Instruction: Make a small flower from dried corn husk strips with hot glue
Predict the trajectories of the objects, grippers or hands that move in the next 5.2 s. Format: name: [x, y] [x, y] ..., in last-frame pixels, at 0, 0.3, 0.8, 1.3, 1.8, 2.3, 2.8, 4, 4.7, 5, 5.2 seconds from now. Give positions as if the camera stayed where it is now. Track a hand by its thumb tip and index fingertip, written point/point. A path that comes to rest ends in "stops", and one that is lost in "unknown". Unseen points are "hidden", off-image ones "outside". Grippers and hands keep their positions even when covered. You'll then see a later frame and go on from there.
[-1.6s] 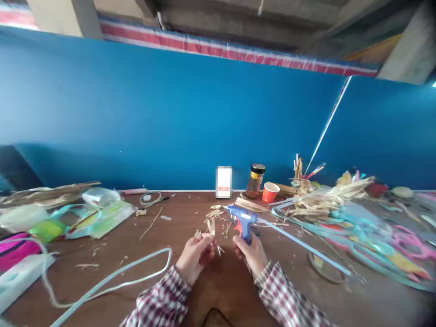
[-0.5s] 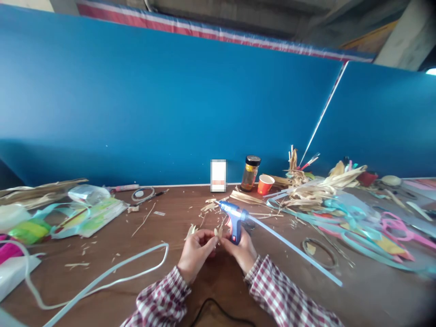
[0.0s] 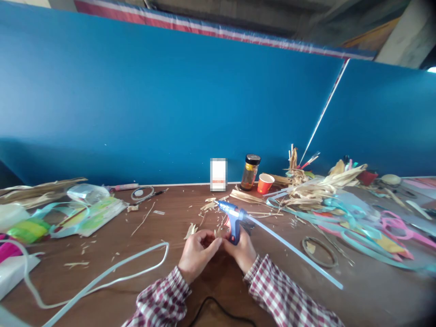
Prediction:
blue hot glue gun: [233, 215] [233, 215] [233, 215] [232, 216] [236, 222] [228, 229] stops
small corn husk flower: [219, 233] [219, 234] [217, 234] [217, 234] [198, 222] stops
left hand: [220, 239]/[219, 242] [220, 237]/[217, 243] [220, 238]/[217, 242] [219, 238]/[217, 244] [201, 223]/[197, 229] [199, 224]/[197, 231] stops
right hand: [220, 238]/[227, 237] [219, 239]/[227, 238] [219, 239]/[226, 237] [218, 239]/[227, 237] [245, 227]/[229, 235] [238, 234]/[223, 244] [236, 235]/[224, 247] stops

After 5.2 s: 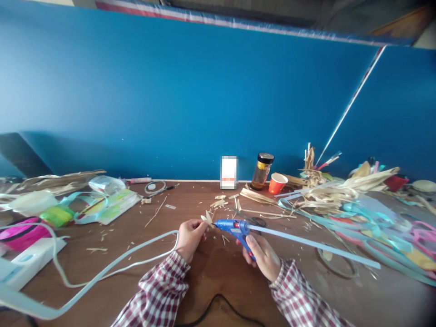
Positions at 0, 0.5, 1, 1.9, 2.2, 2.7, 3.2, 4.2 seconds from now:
blue hot glue gun: [238, 229] [237, 229] [237, 229] [314, 242] [339, 258] [342, 261] stops
small corn husk flower: [207, 219] [208, 219] [208, 220] [211, 220] [212, 221] [211, 221] [211, 223] [219, 231]
small folded corn husk strip: [225, 240] [225, 240] [225, 240] [225, 240] [225, 240] [225, 240] [226, 235] [227, 226]
left hand: [209, 222]/[208, 230] [210, 222]/[210, 230] [210, 222]/[209, 231] [213, 223]/[211, 227] [214, 224]/[212, 229] [213, 223]/[212, 230] [213, 224]/[213, 231] [217, 232]/[217, 242]
right hand: [247, 234]/[237, 245] [247, 235]/[238, 245] [247, 235]/[237, 244] [327, 261]/[330, 255] [355, 277]/[361, 277] [273, 258]/[268, 259] [224, 238]/[225, 239] [228, 223]/[229, 223]

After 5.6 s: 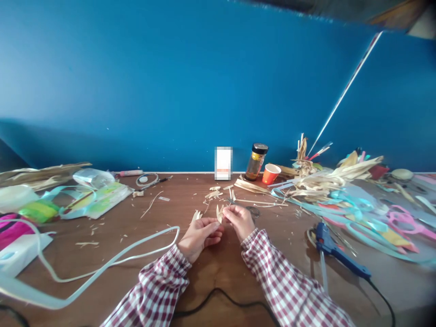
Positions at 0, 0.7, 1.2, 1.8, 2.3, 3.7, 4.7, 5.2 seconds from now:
small corn husk flower: [219, 215] [217, 217] [219, 221] [219, 224] [219, 225] [214, 216] stops
left hand: [220, 222]/[220, 222] [218, 222]/[218, 226] [220, 228]/[218, 230] [223, 229]/[219, 230] [224, 228]/[220, 231] [220, 219]/[218, 224] [220, 220]/[218, 225] [218, 220]/[217, 218]
right hand: [224, 210]/[224, 212] [223, 214]/[221, 215] [223, 220]/[221, 223] [222, 220]/[220, 223] [221, 221]/[220, 225] [217, 220]/[220, 209] stops

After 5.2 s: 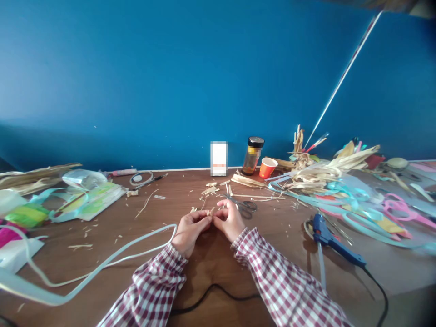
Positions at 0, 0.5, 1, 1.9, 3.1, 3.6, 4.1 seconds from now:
left hand: [214, 217]/[213, 214] [214, 216]/[212, 215] [212, 216]/[209, 205] [212, 213]/[210, 215] stops

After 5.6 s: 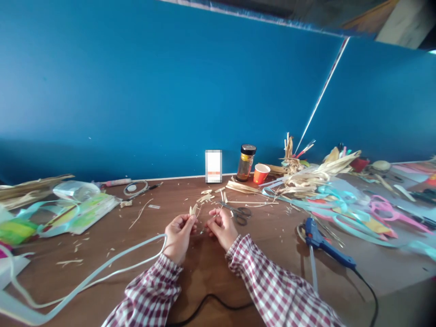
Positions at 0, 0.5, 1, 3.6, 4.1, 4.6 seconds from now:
small corn husk flower: [194, 212] [186, 207] [185, 208] [197, 211] stops
left hand: [198, 215]/[195, 218] [191, 213]/[187, 213] [189, 213]/[188, 213] [200, 218]/[197, 217] stops
right hand: [207, 220]/[211, 215] [223, 213]/[224, 214] [274, 211]/[267, 211] [261, 208]/[260, 202] [259, 209]/[259, 204] unknown

